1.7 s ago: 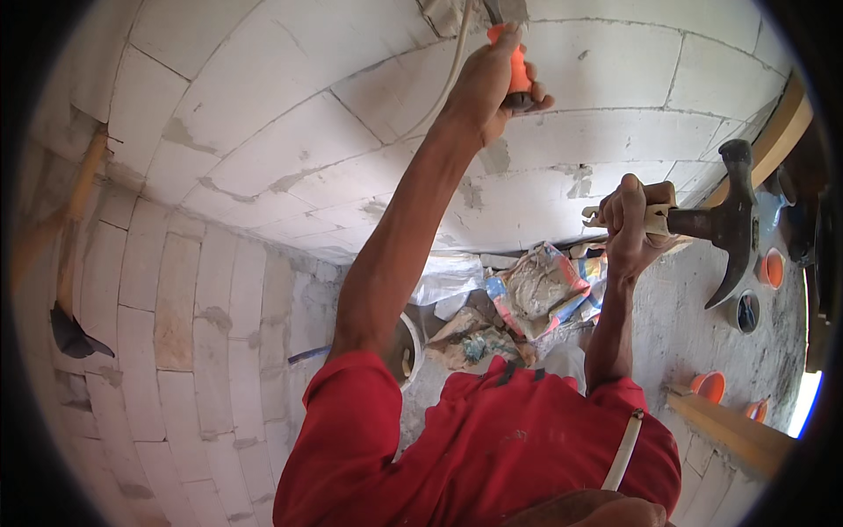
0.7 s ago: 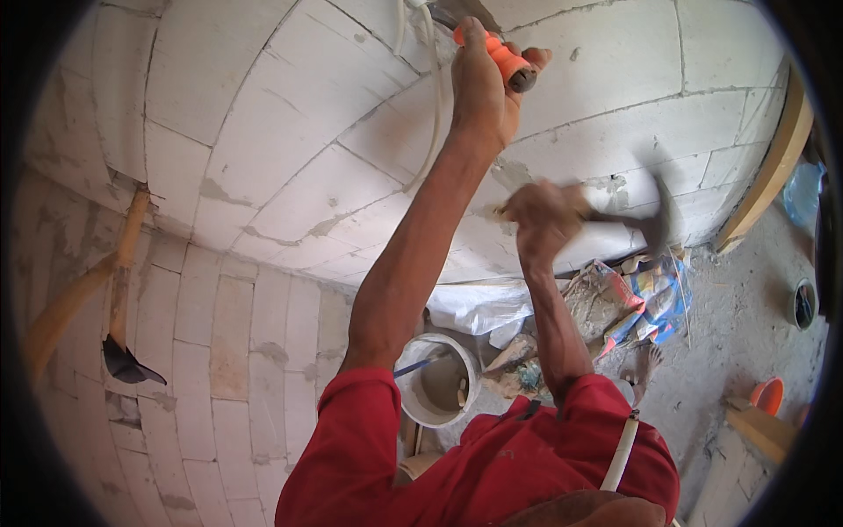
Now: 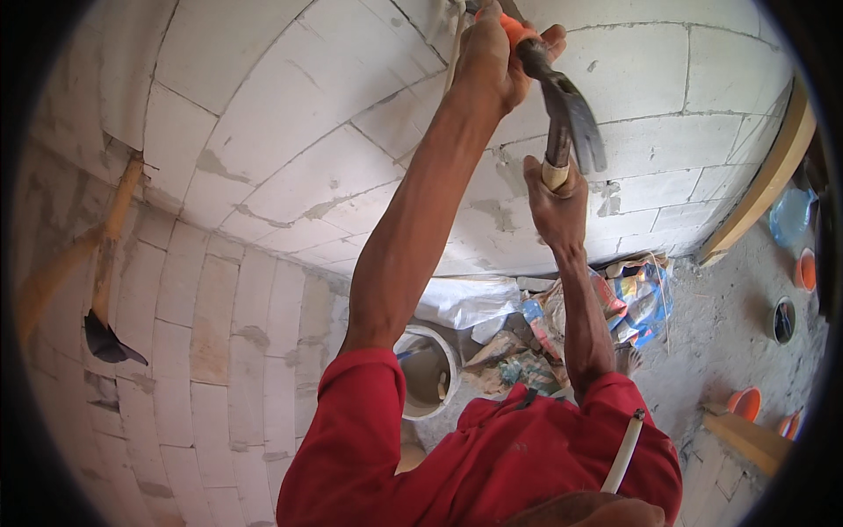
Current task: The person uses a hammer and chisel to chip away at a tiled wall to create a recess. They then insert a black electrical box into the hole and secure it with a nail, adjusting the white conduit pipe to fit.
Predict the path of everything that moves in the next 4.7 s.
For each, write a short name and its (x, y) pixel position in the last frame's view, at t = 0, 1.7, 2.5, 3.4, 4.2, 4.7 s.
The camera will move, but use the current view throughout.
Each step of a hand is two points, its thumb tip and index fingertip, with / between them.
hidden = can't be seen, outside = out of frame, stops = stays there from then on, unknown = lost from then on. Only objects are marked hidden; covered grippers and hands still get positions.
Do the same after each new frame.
claw hammer: (558, 142) (534, 165) (639, 156) (706, 317) (754, 317) (776, 298)
orange-handled chisel: (511, 29) (505, 57) hidden (518, 78) (544, 86) (569, 39)
left hand: (488, 1)/(513, 16) (489, 21)/(510, 42) outside (504, 58)/(529, 80) (540, 63)/(557, 83) (532, 21)/(558, 24)
right hand: (529, 165)/(536, 167) (520, 184)/(521, 204) (569, 149)/(580, 177) (665, 327)/(672, 349) (712, 333)/(720, 349) (728, 329)/(739, 296)

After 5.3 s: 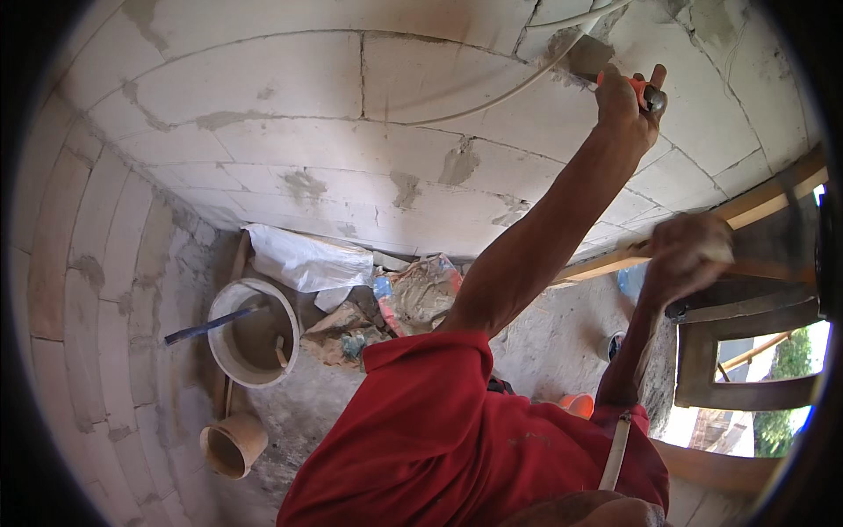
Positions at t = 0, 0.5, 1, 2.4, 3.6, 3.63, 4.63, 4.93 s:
claw hammer: (751, 250) (657, 186) (748, 311) (675, 248) (763, 305) (744, 262) (783, 281) (661, 158)
orange-handled chisel: (632, 90) (613, 100) (591, 124) (572, 142) (610, 83) (609, 82) (607, 76) (593, 71)
left hand: (612, 65)/(623, 74) (596, 73)/(611, 87) (582, 98)/(600, 120) (578, 116)/(584, 139) (587, 55)/(608, 69) (589, 56)/(608, 70) (589, 51)/(603, 63) (582, 44)/(592, 52)
right hand: (705, 220)/(694, 223) (636, 208)/(639, 220) (742, 295)/(721, 287) (639, 245)/(634, 250) (718, 241)/(707, 234) (675, 220)/(672, 218) (777, 260)/(753, 259) (639, 181)/(638, 193)

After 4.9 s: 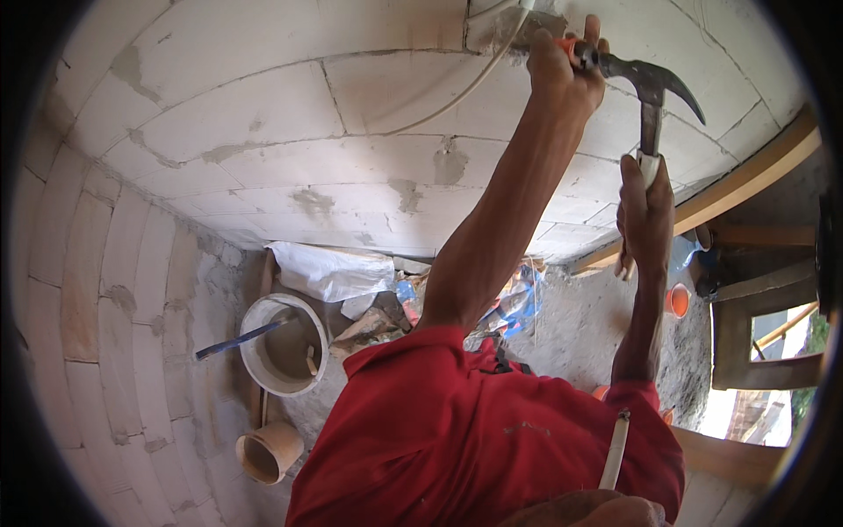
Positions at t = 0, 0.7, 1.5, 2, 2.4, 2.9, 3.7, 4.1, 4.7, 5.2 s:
claw hammer: (649, 132) (727, 202) (708, 244) (663, 233) (705, 282) (723, 338) (687, 290) (616, 271) (572, 194) (626, 253)
orange-handled chisel: (564, 50) (548, 72) (560, 61) (527, 98) (558, 107) (570, 101) (556, 84) (568, 77) (543, 61) (572, 69)
left hand: (547, 24)/(559, 30) (554, 65)/(546, 67) (550, 43)/(559, 45) (533, 86)/(531, 109) (553, 73)/(558, 102) (573, 79)/(580, 107) (555, 65)/(555, 82) (568, 56)/(573, 68) (549, 39)/(555, 57) (576, 46)/(579, 65)
right hand: (628, 160)/(631, 174) (702, 220)/(691, 237) (677, 196)/(655, 200) (641, 248)/(634, 268) (686, 292)/(674, 309) (707, 346)/(694, 355) (667, 307)/(655, 317) (591, 283)/(602, 280) (554, 213)/(576, 205) (606, 221)/(600, 241)

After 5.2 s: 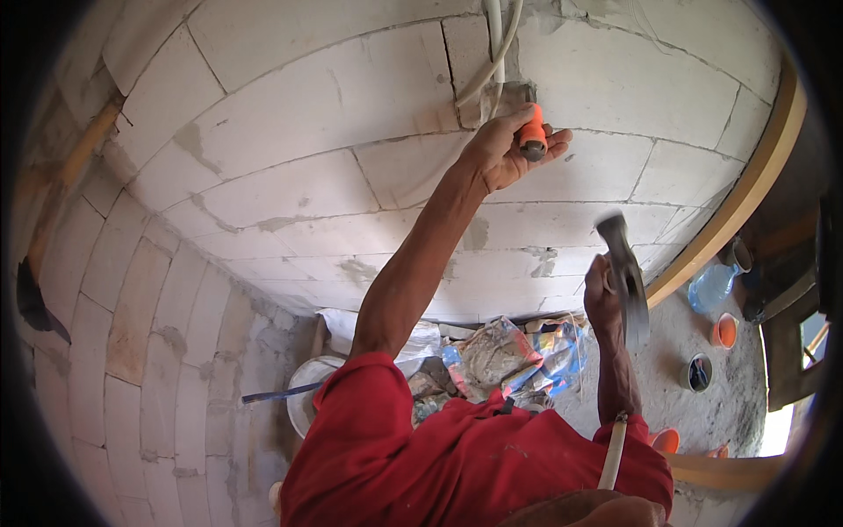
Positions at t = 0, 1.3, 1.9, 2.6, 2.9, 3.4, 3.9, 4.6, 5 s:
claw hammer: (624, 279) (661, 289) (703, 348) (558, 422) (557, 438) (568, 427) (563, 422) stops
orange-handled chisel: (532, 126) (496, 158) (502, 151) (540, 426) (552, 425) (565, 424) (574, 423) stops
black electrical box: hidden hidden hidden (518, 434) (518, 434) (522, 430) (542, 370) (548, 177) (522, 128)
white electrical cable: (499, 86) (499, 86) (499, 86) (499, 86) (499, 86) (499, 86) (499, 86) (499, 86) (485, 113)
left hand: (532, 105)/(542, 120) (484, 136)/(506, 146) (481, 131)/(508, 141) (538, 409)/(547, 414) (526, 438)/(521, 447) (530, 435)/(514, 426) (550, 381)/(529, 361) (507, 175)/(498, 156) (483, 136)/(468, 136)
right hand: (598, 254)/(597, 274) (641, 300)/(648, 294) (680, 351)/(681, 356) (550, 417)/(546, 417) (552, 437)/(559, 431) (564, 430)/(571, 419) (553, 389)/(562, 368) (570, 180)/(573, 167) (545, 126)/(549, 119)

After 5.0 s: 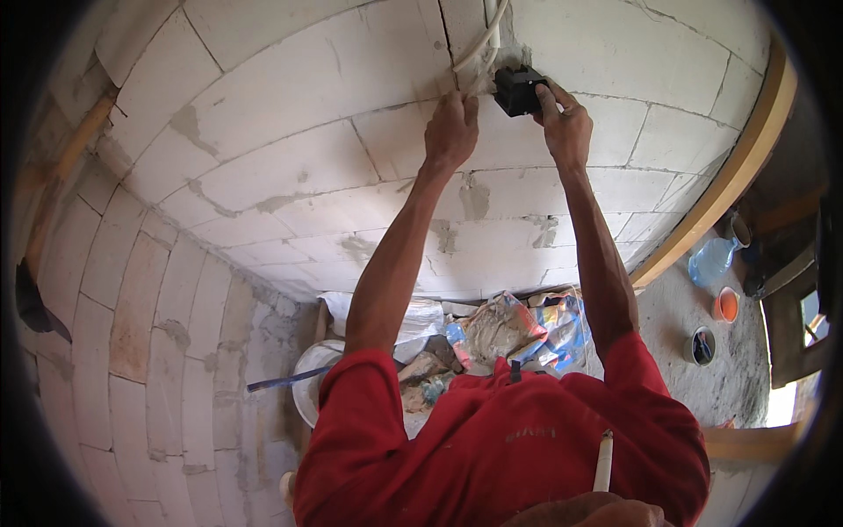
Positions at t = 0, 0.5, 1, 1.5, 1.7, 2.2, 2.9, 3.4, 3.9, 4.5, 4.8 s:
black electrical box: (519, 91) (499, 68) (500, 69) (500, 70) (497, 69) (501, 70) (497, 69) stops
white electrical cable: (482, 74) (492, 97) (492, 96) (495, 104) (489, 108) (491, 112) (485, 112) (477, 109) (486, 112) stops
left hand: (481, 101)/(465, 103) (489, 81)/(496, 97) (486, 73)/(474, 70) (490, 90)/(479, 70) (486, 90)/(477, 71) (490, 94)/(476, 68) (496, 96)/(472, 70) (477, 80)/(459, 70) (479, 76)/(460, 71) (486, 77)/(464, 71) (482, 68)/(463, 68)
right hand: (542, 89)/(544, 83) (518, 65)/(526, 64) (523, 75)/(527, 69) (523, 82)/(531, 72) (522, 84)/(527, 76) (522, 89)/(532, 82) (511, 93)/(518, 102) (504, 92)/(507, 94) (503, 89)/(493, 96) (497, 97)/(494, 116) (499, 84)/(522, 78)

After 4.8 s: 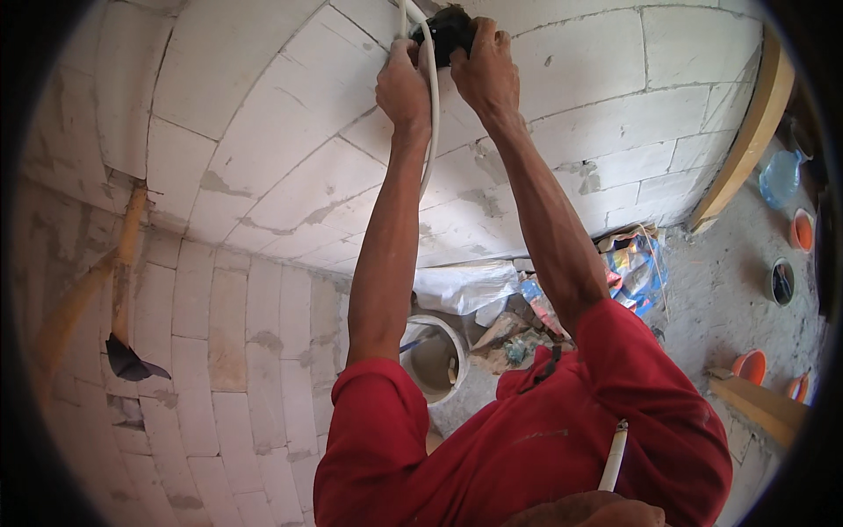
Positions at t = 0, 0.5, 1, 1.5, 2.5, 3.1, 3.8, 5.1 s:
claw hammer: (647, 350) (647, 350) (647, 350) (647, 350) (650, 348) (640, 328) (638, 270) (592, 95)
orange-handled chisel: (659, 351) (659, 351) (659, 351) (659, 351) hidden (612, 346) (553, 67) (542, 17)
black electrical box: (445, 36) (478, 67) (622, 332) (590, 370) (611, 358) hidden hidden hidden
white electrical cable: (435, 95) (454, 124) (475, 105) stops
left hand: (429, 42)/(415, 49) (440, 71)/(456, 70) (528, 296)/(536, 305) (560, 401)/(547, 392) (570, 387)/(559, 380) (616, 324)/(624, 328) (475, 69)/(510, 68) (480, 25)/(508, 23)
right hand: (454, 51)/(479, 33) (478, 98)/(495, 92) (624, 338)/(639, 332) (595, 371)/(602, 367) (649, 354)/(652, 352) (633, 330)/(630, 321) (625, 285)/(640, 266) (584, 134)/(607, 133)

